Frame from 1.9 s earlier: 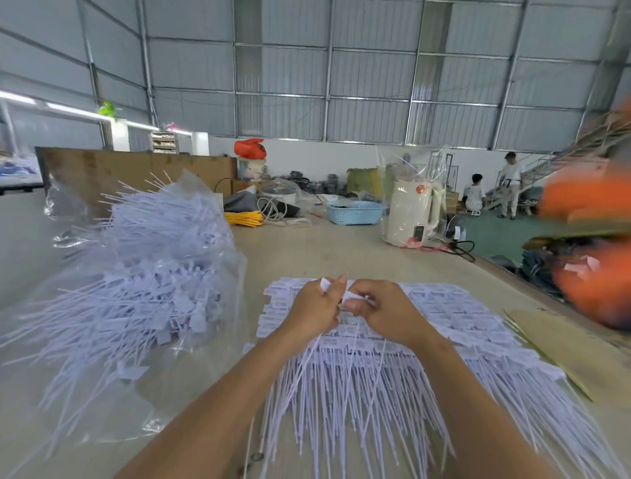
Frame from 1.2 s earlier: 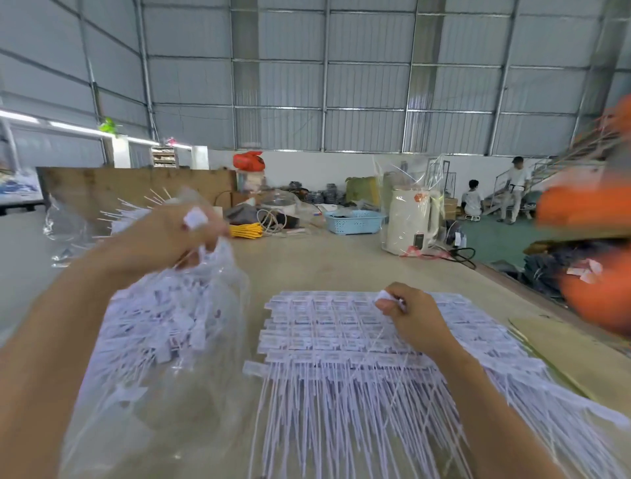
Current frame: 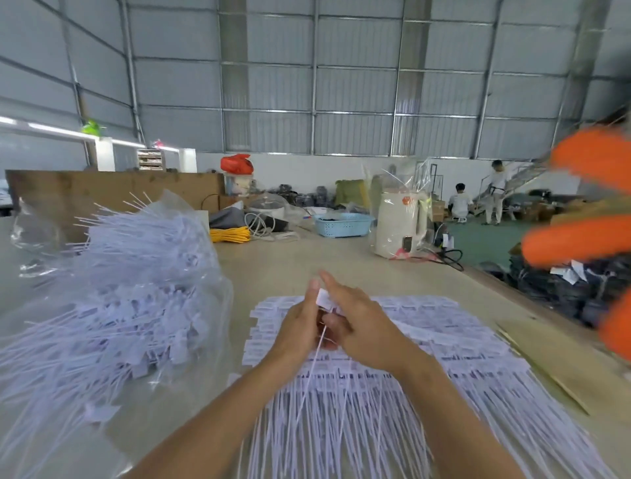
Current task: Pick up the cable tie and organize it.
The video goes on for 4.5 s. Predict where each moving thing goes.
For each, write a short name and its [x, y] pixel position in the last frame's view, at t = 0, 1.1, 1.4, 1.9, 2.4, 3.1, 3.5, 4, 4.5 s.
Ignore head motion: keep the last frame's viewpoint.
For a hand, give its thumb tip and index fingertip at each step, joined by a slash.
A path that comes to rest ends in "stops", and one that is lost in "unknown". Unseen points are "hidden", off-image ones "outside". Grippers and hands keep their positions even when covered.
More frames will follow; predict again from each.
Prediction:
strip of white cable ties: [404, 331] [410, 319] [459, 316] [438, 327] [430, 331] [465, 324] [446, 312] [457, 318] [462, 322]
pair of white cable ties: [324, 314] [308, 331] [282, 315] [323, 323] [320, 320] [245, 297] hidden hidden hidden
left hand: [318, 274]/[346, 319] [324, 306]/[318, 324] [319, 279]/[302, 308] [340, 295]/[352, 312] [332, 293]/[335, 324] [272, 220]/[261, 259] [183, 308]/[176, 304] [184, 303]/[175, 294] [292, 256]/[289, 245]
right hand: [325, 315]/[315, 269] [327, 320]/[330, 324] [376, 289]/[390, 308] [339, 314]/[325, 281] [332, 312]/[343, 328] [388, 287]/[398, 294] [375, 294]/[383, 293] [382, 292]/[375, 285] [387, 302]/[380, 291]

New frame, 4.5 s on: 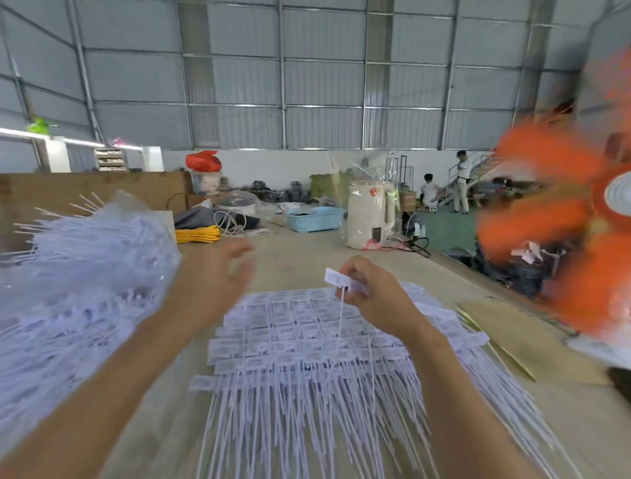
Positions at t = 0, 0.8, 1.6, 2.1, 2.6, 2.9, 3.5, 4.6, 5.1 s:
strip of white cable ties: [419, 306] [349, 296] [389, 334] [417, 321] [405, 325] [401, 318] [408, 327] [389, 323] [431, 274]
pair of white cable ties: hidden hidden [281, 320] [226, 294] [298, 300] [297, 304] [263, 318] hidden hidden
left hand: [250, 252]/[248, 241] [285, 257]/[292, 275] [288, 303]/[275, 321] [271, 269]/[267, 290] [321, 274]/[330, 299] [306, 275]/[319, 305] [302, 287]/[298, 328] [167, 264]/[143, 256] [358, 368]/[361, 327]
right hand: [349, 292]/[341, 282] [389, 266]/[384, 262] [294, 310]/[305, 321] [332, 282]/[349, 300] [302, 297]/[302, 283] [303, 308]/[312, 326] [368, 281]/[375, 295] [370, 277]/[370, 293] [431, 235]/[434, 258]

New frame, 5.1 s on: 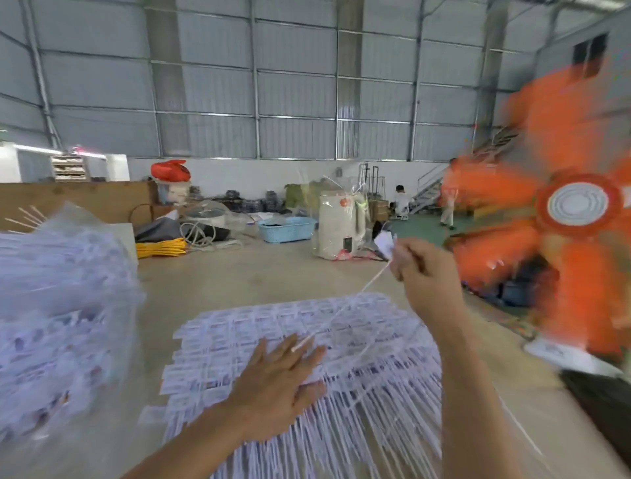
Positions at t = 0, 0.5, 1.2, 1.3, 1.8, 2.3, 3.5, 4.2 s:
strip of white cable ties: [392, 286] [295, 354] [286, 356] [284, 352] [343, 321] [271, 356] [304, 315] [301, 312]
pair of white cable ties: hidden [268, 336] [247, 330] [246, 328] [235, 335] [246, 343] [93, 259] hidden
left hand: [323, 386]/[328, 341] [264, 299]/[281, 319] [266, 309]/[254, 342] [261, 305]/[252, 336] [237, 292]/[246, 316] [262, 301]/[276, 338] [139, 236]/[130, 266] [68, 328]/[48, 299]
right hand: [392, 246]/[394, 270] [283, 322]/[266, 303] [264, 335]/[281, 347] [264, 331]/[277, 342] [329, 272]/[333, 289] [254, 342]/[246, 305] [295, 304]/[321, 318] [292, 303]/[312, 323]

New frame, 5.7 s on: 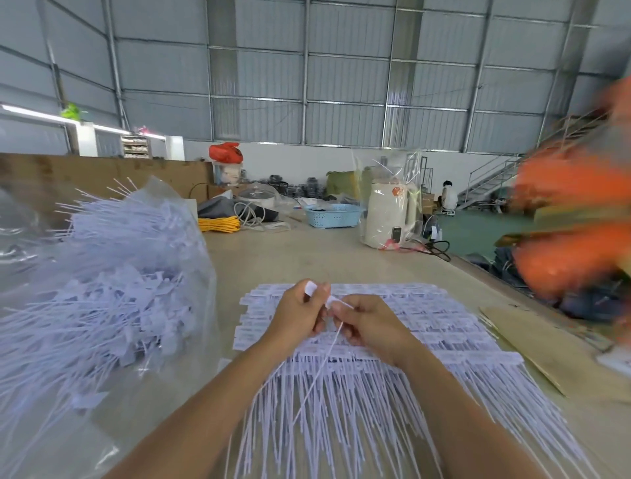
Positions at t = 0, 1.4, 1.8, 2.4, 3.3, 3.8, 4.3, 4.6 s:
strip of white cable ties: [333, 311] [343, 295] [355, 267] hidden hidden hidden hidden hidden
strip of white cable ties: hidden hidden hidden hidden [358, 289] [357, 289] [353, 227] [350, 206]
left hand: [328, 281]/[325, 301] [363, 310]/[354, 280] [365, 295]/[372, 283] [167, 231]/[169, 259] [274, 309]/[276, 306] [272, 291]/[265, 291] [270, 203]/[270, 196] [242, 212]/[243, 213]
right hand: [331, 303]/[330, 320] [342, 279]/[338, 280] [365, 256]/[359, 248] [338, 291]/[339, 286] [332, 327]/[331, 325] [332, 313]/[330, 312] [373, 267]/[399, 233] [405, 271]/[404, 225]

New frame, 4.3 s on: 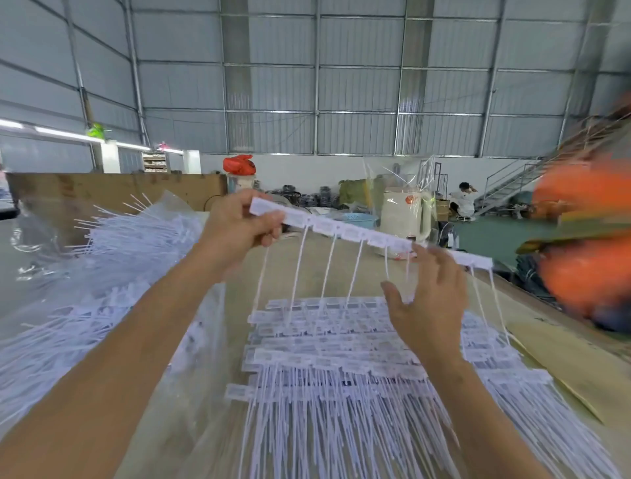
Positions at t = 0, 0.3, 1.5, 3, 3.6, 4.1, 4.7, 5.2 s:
strip of white cable ties: [365, 240] [361, 219] [341, 329] [395, 333] [402, 331] [392, 332] [403, 328] [424, 335]
pair of white cable ties: hidden hidden [265, 311] [296, 316] [267, 340] [162, 302] hidden hidden
left hand: [279, 217]/[279, 210] [252, 227]/[252, 228] [279, 289]/[276, 312] [312, 292]/[312, 317] [313, 311]/[304, 329] [183, 310]/[166, 317] [257, 257]/[247, 261] [319, 297]/[324, 312]
right hand: [387, 281]/[413, 246] [420, 286]/[418, 237] [277, 313]/[282, 324] [304, 318]/[314, 325] [309, 326]/[307, 325] [322, 323]/[336, 335] [320, 309]/[331, 313] [334, 311]/[343, 311]

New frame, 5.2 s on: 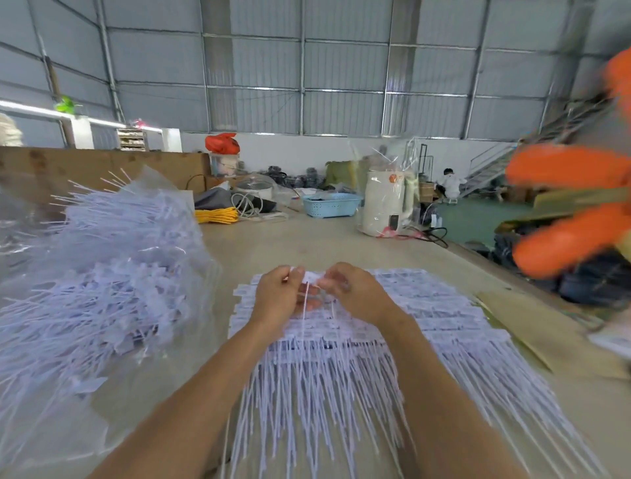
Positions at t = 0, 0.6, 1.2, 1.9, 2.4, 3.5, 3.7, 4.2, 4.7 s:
strip of white cable ties: [399, 301] [401, 307] [390, 290] [396, 296] [404, 289] [389, 286] [395, 286] [394, 296] [413, 282]
pair of white cable ties: [307, 291] [295, 291] [305, 294] [299, 303] [233, 258] hidden hidden hidden hidden
single white cable tie: hidden hidden hidden hidden hidden [326, 285] [321, 290] [310, 287] [322, 293]
left hand: [302, 268]/[306, 282] [308, 273]/[307, 299] [302, 242]/[335, 268] [305, 262]/[304, 287] [267, 215]/[261, 244] [329, 254]/[321, 273] [322, 271]/[327, 285] [319, 265]/[320, 287] [312, 257]/[331, 279]
right hand: [315, 281]/[325, 282] [312, 292]/[317, 294] [317, 276]/[302, 259] [318, 286]/[320, 286] [338, 270]/[340, 271] [340, 274]/[324, 266] [334, 276]/[329, 273] [327, 288]/[337, 298] [332, 257]/[340, 267]

